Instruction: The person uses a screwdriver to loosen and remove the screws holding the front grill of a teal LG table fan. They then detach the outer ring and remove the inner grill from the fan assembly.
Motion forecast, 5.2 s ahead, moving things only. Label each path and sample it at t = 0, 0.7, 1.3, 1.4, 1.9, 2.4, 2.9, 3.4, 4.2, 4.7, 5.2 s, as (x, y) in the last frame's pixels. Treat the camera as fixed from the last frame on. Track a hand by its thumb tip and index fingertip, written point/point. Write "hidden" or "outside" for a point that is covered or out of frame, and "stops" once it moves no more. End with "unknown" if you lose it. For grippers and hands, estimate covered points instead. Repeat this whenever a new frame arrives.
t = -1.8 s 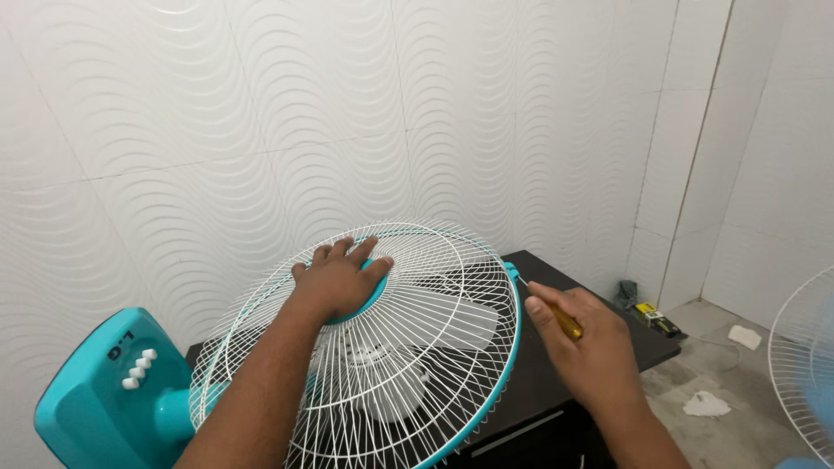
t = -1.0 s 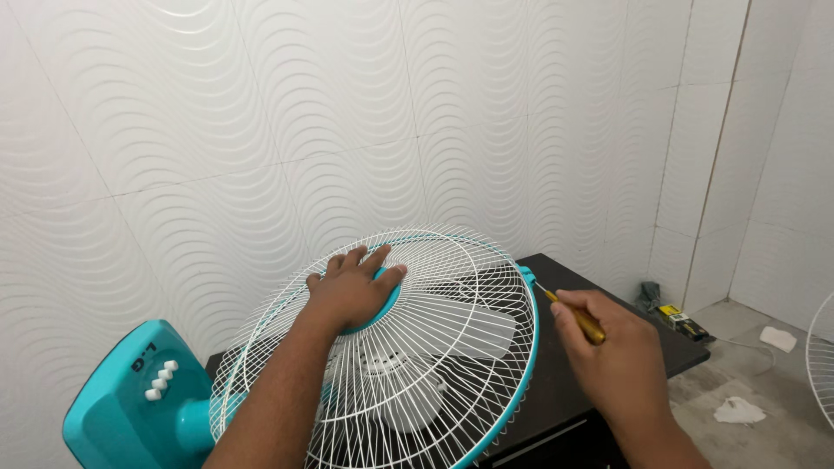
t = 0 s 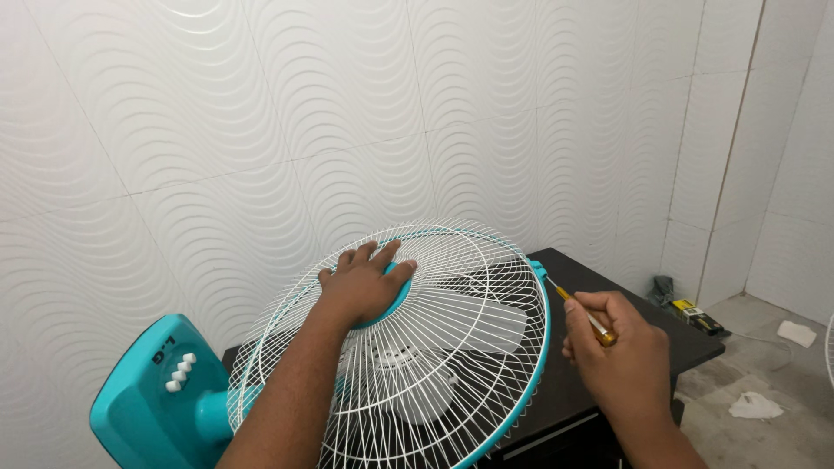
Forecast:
right hand: (570, 306)/(573, 301) (576, 298)/(582, 292) (584, 290)/(589, 294) (579, 292)/(587, 292) (578, 293)/(579, 303) (575, 301)/(581, 288) (575, 302)/(584, 293) (585, 310)/(588, 301) (575, 314)/(587, 300) (577, 311)/(585, 302) (583, 310)/(589, 308)

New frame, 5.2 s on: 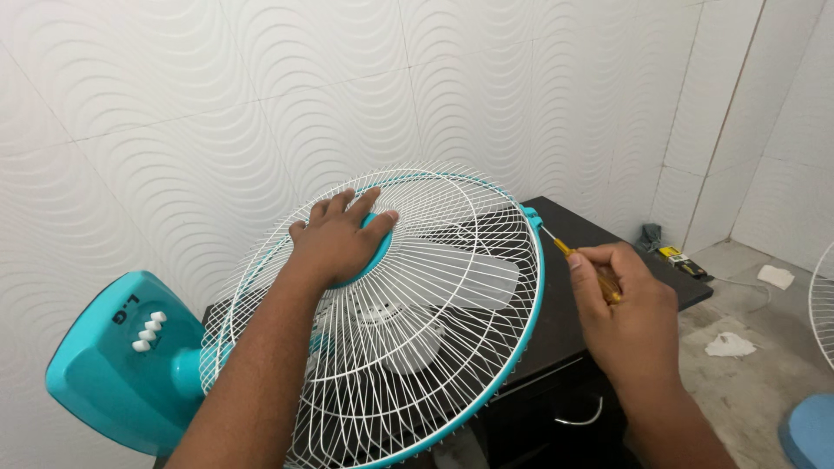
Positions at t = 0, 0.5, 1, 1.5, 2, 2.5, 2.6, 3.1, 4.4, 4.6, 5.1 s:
right hand: (578, 258)/(583, 256) (569, 257)/(578, 251) (562, 258)/(571, 238) (566, 255)/(569, 236) (568, 253)/(575, 236) (564, 260)/(566, 244) (570, 252)/(573, 245) (571, 260)/(576, 238) (562, 242)/(578, 235) (558, 253)/(570, 246) (559, 250)/(567, 247)

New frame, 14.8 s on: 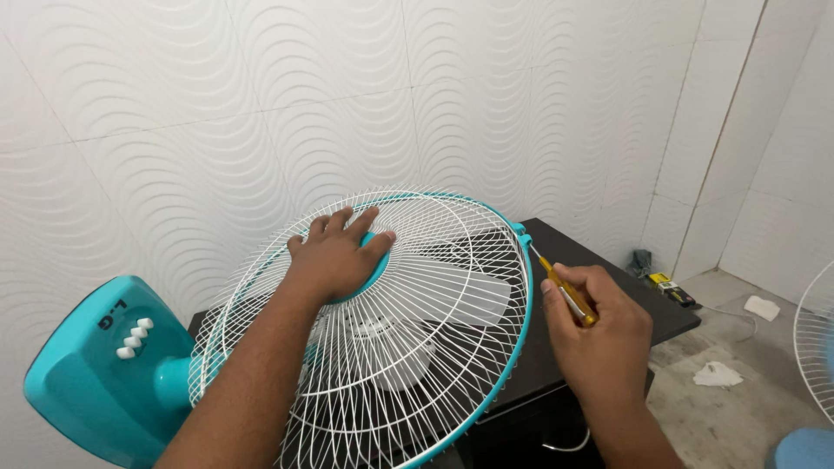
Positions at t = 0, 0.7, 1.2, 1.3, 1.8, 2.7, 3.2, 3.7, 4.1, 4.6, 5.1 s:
yellow-handled screwdriver: (564, 287) (563, 285) (570, 279) (565, 279) (566, 282) (564, 287) (571, 281) (565, 281) (567, 279) (565, 281) (552, 270)
right hand: (547, 282)/(559, 271) (553, 274)/(563, 269) (556, 276)/(564, 258) (551, 275)/(560, 260) (554, 274)/(566, 269) (551, 279)/(557, 267) (557, 271)/(561, 259) (555, 273)/(562, 264) (558, 279)/(566, 271) (560, 290)/(567, 272) (527, 270)/(552, 271)

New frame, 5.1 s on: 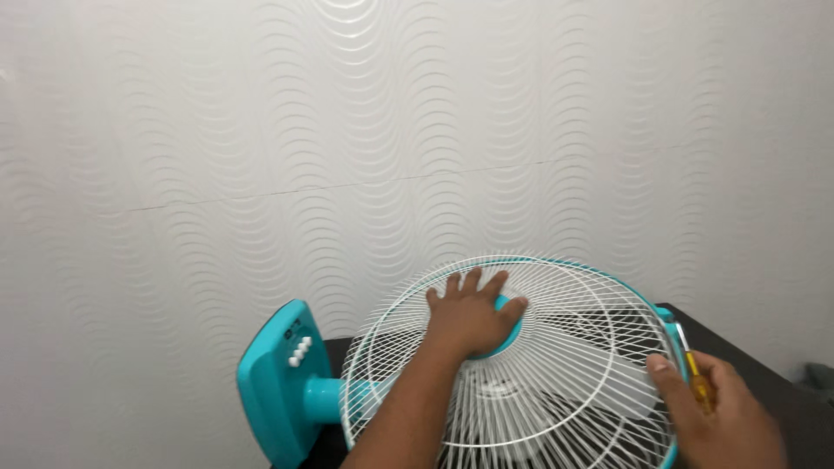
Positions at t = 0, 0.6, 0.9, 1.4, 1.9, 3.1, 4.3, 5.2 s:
yellow-handled screwdriver: (696, 374) (706, 361) (704, 358) (693, 375) (697, 345) (686, 316) (671, 338) (664, 326)
left hand: (523, 302)/(501, 271) (354, 356)/(334, 319) (352, 400)/(334, 410) (355, 409)/(338, 400) (339, 433)/(330, 412) (339, 438)/(336, 406) (583, 346)/(555, 296) (581, 347)/(550, 299)
right hand: (665, 368)/(694, 375) (677, 360)/(675, 370) (678, 359)/(678, 372) (655, 372)/(676, 389) (677, 342)/(695, 378) (671, 323)/(670, 343) (665, 350)/(678, 360) (643, 330)/(657, 343)

